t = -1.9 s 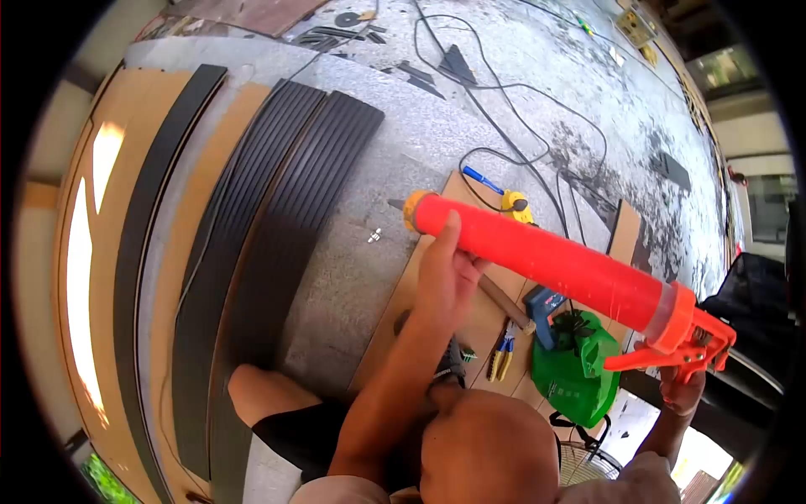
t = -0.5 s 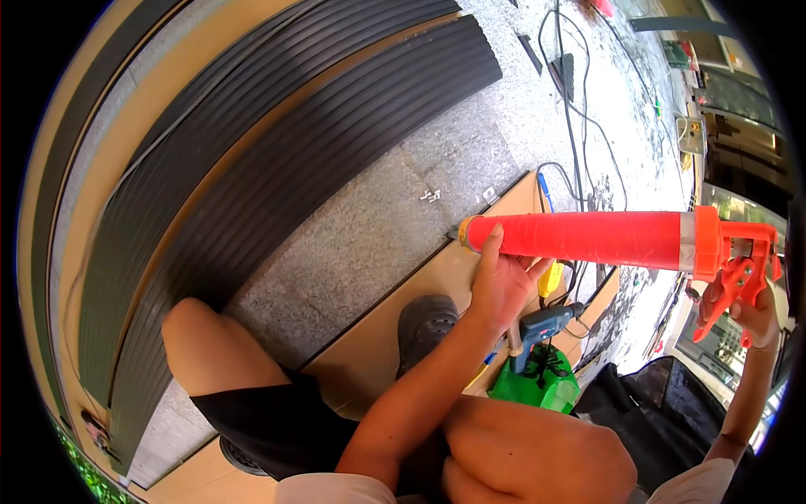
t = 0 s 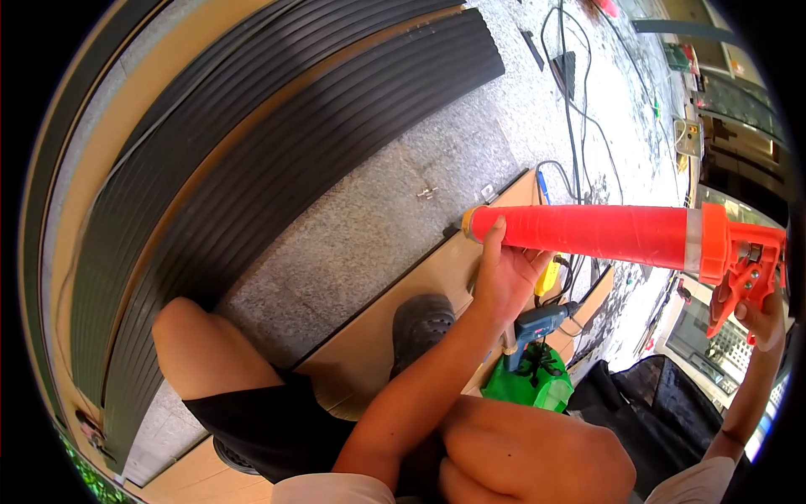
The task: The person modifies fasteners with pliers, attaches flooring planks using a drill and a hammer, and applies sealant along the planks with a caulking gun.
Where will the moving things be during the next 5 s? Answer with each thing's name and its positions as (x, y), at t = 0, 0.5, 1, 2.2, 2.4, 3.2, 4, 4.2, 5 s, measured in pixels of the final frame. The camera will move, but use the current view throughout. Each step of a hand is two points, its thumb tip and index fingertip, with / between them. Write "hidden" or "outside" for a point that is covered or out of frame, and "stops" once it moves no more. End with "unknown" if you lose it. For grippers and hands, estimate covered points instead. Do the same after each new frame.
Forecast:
red caulking gun: (630, 236) (632, 239) (639, 269) (640, 301) (638, 301) (616, 312) (632, 308) (684, 303) (667, 121)
left hand: (498, 219)/(525, 211) (499, 216)/(530, 209) (514, 213)/(543, 208) (516, 239)/(537, 236) (513, 238)/(535, 234) (501, 245)/(526, 241) (514, 236)/(535, 232) (538, 223)/(560, 221) (451, 65)/(439, 42)
right hand: (737, 314)/(730, 275) (760, 316)/(742, 273) (765, 387)/(756, 333) (692, 392)/(700, 328) (688, 390)/(695, 331) (667, 390)/(680, 355) (679, 387)/(685, 347) (683, 383)/(683, 354) (622, 219)/(616, 192)

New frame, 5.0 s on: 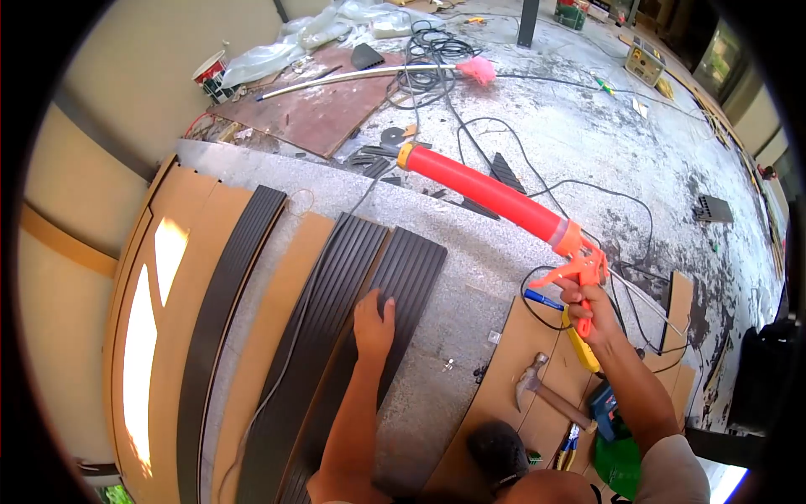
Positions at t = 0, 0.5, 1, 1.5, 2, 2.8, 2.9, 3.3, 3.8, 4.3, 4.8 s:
red caulking gun: (516, 208) (397, 157) (396, 164) (440, 202) stops
claw hammer with wooden handle: (549, 396) (549, 396) (549, 396) (549, 396) (544, 392) (544, 392) (543, 392) (542, 391) (544, 391) (546, 361) (485, 329)
small metal decking clip: (448, 364) (448, 364) (448, 364) (448, 364) (448, 364) (478, 372) stops
left hand: (391, 302)/(379, 291) (370, 320)/(361, 299) (371, 320)/(363, 298) (377, 325)/(372, 309) (445, 374)/(440, 369) (471, 377)/(468, 377) (472, 377)/(470, 378) (472, 376)/(470, 378) (422, 389)/(422, 389) (327, 389)/(326, 389) (326, 389)/(325, 389)
right hand: (576, 291)/(563, 270) (435, 190)/(424, 181) (448, 181)/(443, 188) (517, 357)/(514, 354) (554, 405)/(553, 393) (553, 404)/(551, 391) (553, 404)/(551, 391) (552, 404)/(550, 391) (541, 400)/(546, 385) (529, 369)/(527, 355) (464, 355)/(467, 347)

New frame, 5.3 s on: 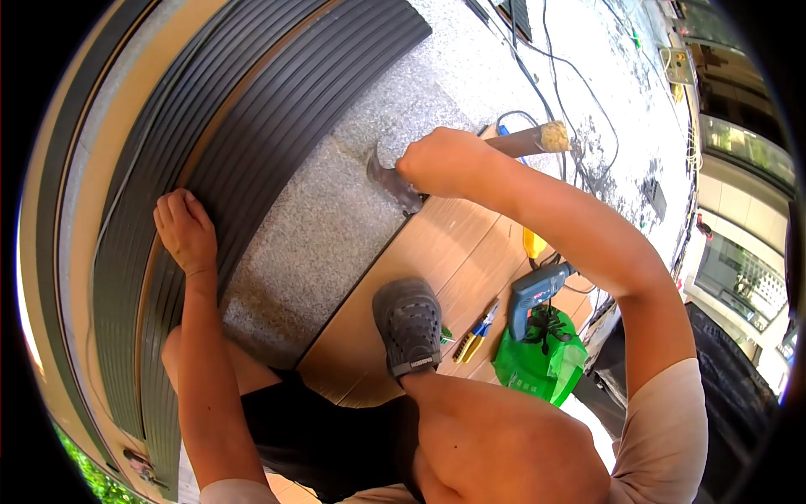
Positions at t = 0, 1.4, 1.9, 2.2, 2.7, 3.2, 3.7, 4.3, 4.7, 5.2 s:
claw hammer with wooden handle: (460, 157) (515, 176) (508, 274) (503, 279) (483, 212) (484, 130) (478, 115) (469, 119) (456, 106) (456, 106)
right hand: (420, 184)/(423, 171) (487, 177)/(502, 177) (493, 255)/(498, 260) (489, 257)/(496, 262) (465, 181)/(471, 188) (450, 100)/(457, 111) (458, 104)/(469, 107) (472, 115)/(479, 95) (513, 53)/(502, 48) outside

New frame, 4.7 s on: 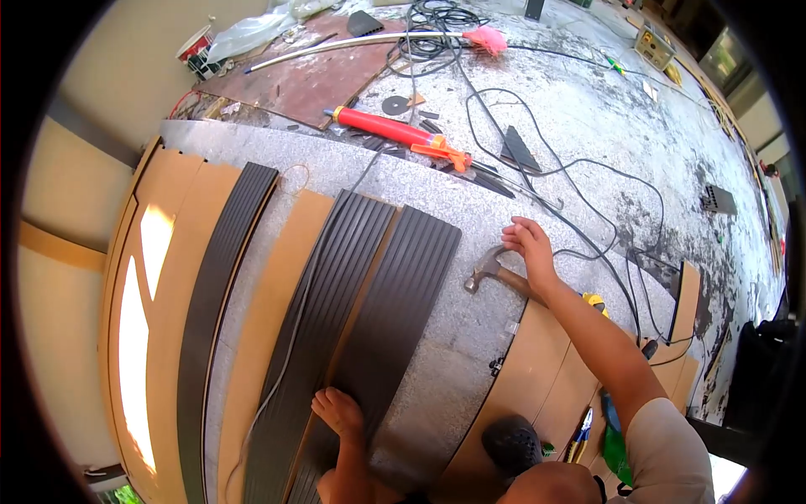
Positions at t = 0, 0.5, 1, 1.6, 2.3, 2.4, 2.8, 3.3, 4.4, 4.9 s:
red caulking gun: (398, 131) (384, 127) (367, 112) (408, 278) outside outside outside outside outside outside
left hand: (335, 392)/(334, 390) (334, 393)/(334, 393) (334, 392)/(333, 390) (333, 396)/(330, 394) outside outside outside outside outside outside
right hand: (517, 227)/(510, 222) (455, 145)/(436, 146) (458, 178)/(445, 149) (576, 329)/(540, 315) (372, 494)/(321, 481) outside outside unknown

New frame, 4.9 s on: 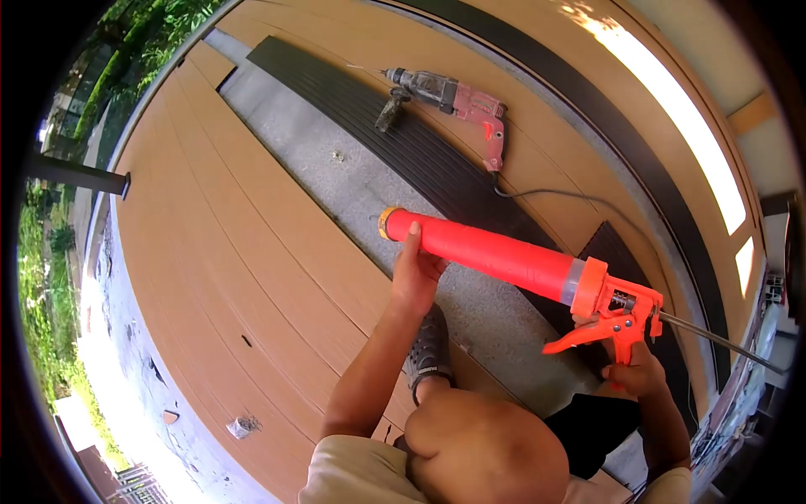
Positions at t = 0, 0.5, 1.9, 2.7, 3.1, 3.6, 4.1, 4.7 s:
red caulking gun: (526, 266) (443, 250) (403, 219) (395, 236) (439, 257) (453, 272) (459, 272) (468, 254)
small metal decking clip: (338, 156) (338, 156) (338, 156) (338, 156) (338, 156) (338, 156) (340, 159) (340, 174)
left hand: (411, 225)/(435, 222) (361, 216)/(382, 210) (340, 213)/(361, 205) (335, 216)/(359, 208) (342, 203)/(344, 219) (342, 161)/(336, 151) (340, 160)/(342, 152) (335, 172)/(336, 174)
right hand: (602, 379)/(585, 327) (514, 342)/(504, 315) (458, 269)/(460, 269) (427, 293)/(424, 269) (506, 347)/(495, 314) (516, 360)/(508, 335) (520, 357)/(513, 336) (525, 323)/(517, 294)

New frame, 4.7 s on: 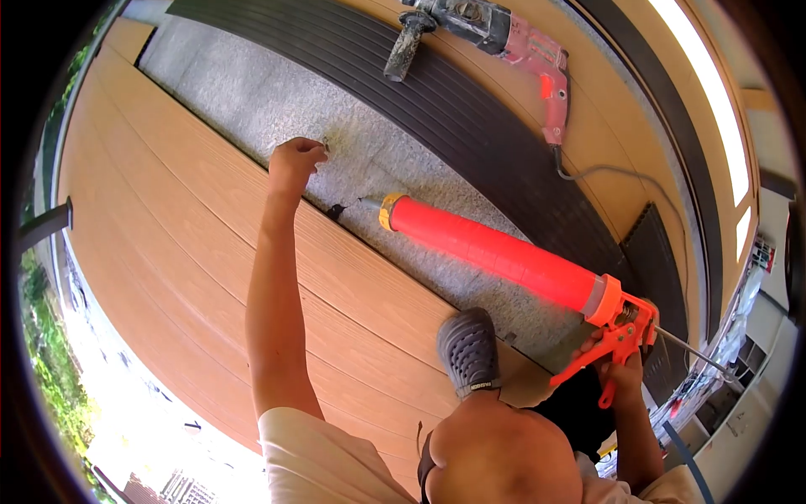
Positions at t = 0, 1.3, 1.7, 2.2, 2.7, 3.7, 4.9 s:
small metal decking clip: (325, 147) (326, 160) (334, 203) (337, 213) stops
left hand: (319, 147)/(319, 147) (324, 159)/(322, 154) (330, 198)/(331, 196) (335, 209)/(335, 209) (321, 202)/(317, 196) (344, 222)/(329, 205) (339, 221)/(322, 206)
right hand: (605, 371)/(597, 333) (604, 366)/(592, 330) (602, 366)/(591, 330) (604, 365)/(591, 330) (602, 363)/(590, 329) (615, 354)/(600, 315) (614, 353)/(598, 315)

